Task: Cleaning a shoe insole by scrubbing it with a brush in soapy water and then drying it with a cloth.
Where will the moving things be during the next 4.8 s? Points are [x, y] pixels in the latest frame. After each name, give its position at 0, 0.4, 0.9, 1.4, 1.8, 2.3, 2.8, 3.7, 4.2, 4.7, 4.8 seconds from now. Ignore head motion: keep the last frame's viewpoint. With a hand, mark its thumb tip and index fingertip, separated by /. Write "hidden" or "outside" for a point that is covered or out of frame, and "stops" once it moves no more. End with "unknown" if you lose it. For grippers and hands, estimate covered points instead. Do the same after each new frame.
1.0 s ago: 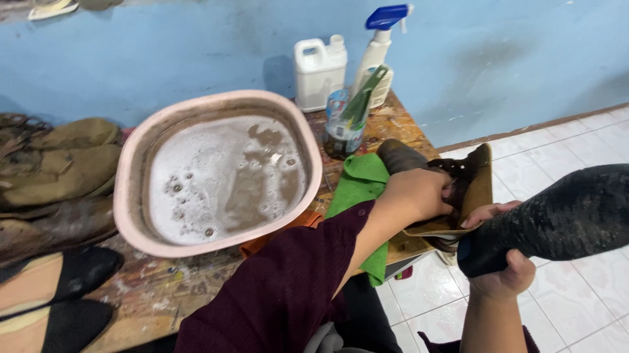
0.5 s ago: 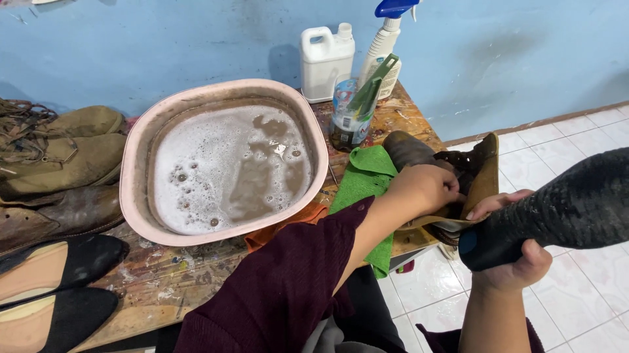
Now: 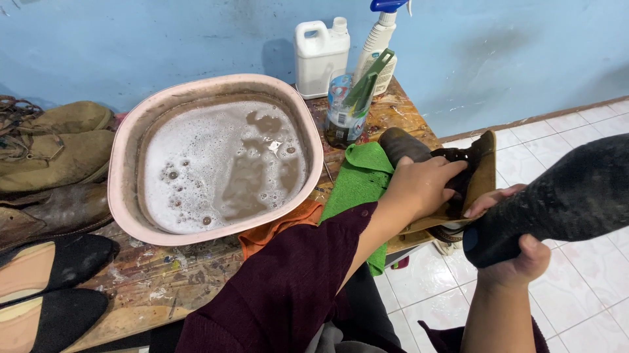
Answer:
brown leather boot: [458, 176] [460, 173] [463, 172] [473, 185] [468, 188] [457, 191] [451, 189] [451, 194] [449, 186] [462, 182] [460, 181]
black and green insole: [558, 201] [555, 201] [561, 199] [626, 168] [569, 124] [457, 183] hidden hidden hidden hidden hidden
left hand: [453, 193]/[463, 161] [455, 204]/[453, 185] [455, 192]/[454, 173] [422, 126]/[434, 122] [384, 149]/[378, 152] [366, 150]/[367, 147] [379, 142]/[381, 130] [378, 142]/[381, 131] [375, 138]/[384, 134] [429, 219]/[448, 182] [429, 211]/[446, 182]
right hand: [521, 240]/[502, 196] [541, 237]/[516, 193] [546, 234]/[518, 191] [608, 204]/[604, 157] [612, 145]/[615, 118] [492, 185]/[481, 187] [439, 188]/[441, 200] [450, 216]/[451, 220] [464, 216]/[454, 227] unknown

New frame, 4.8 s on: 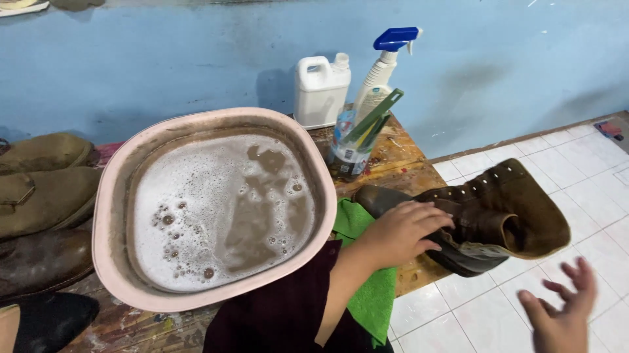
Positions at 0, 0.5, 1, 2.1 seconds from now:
brown leather boot: [470, 221] [456, 221] [487, 131] [409, 160]
left hand: [439, 251]/[455, 221] [378, 324]/[371, 281] [351, 328]/[354, 300] [347, 319]/[346, 304]
right hand: [529, 290]/[589, 261] [512, 206]/[511, 205] [545, 60]/[540, 53] [420, 180]/[439, 146]

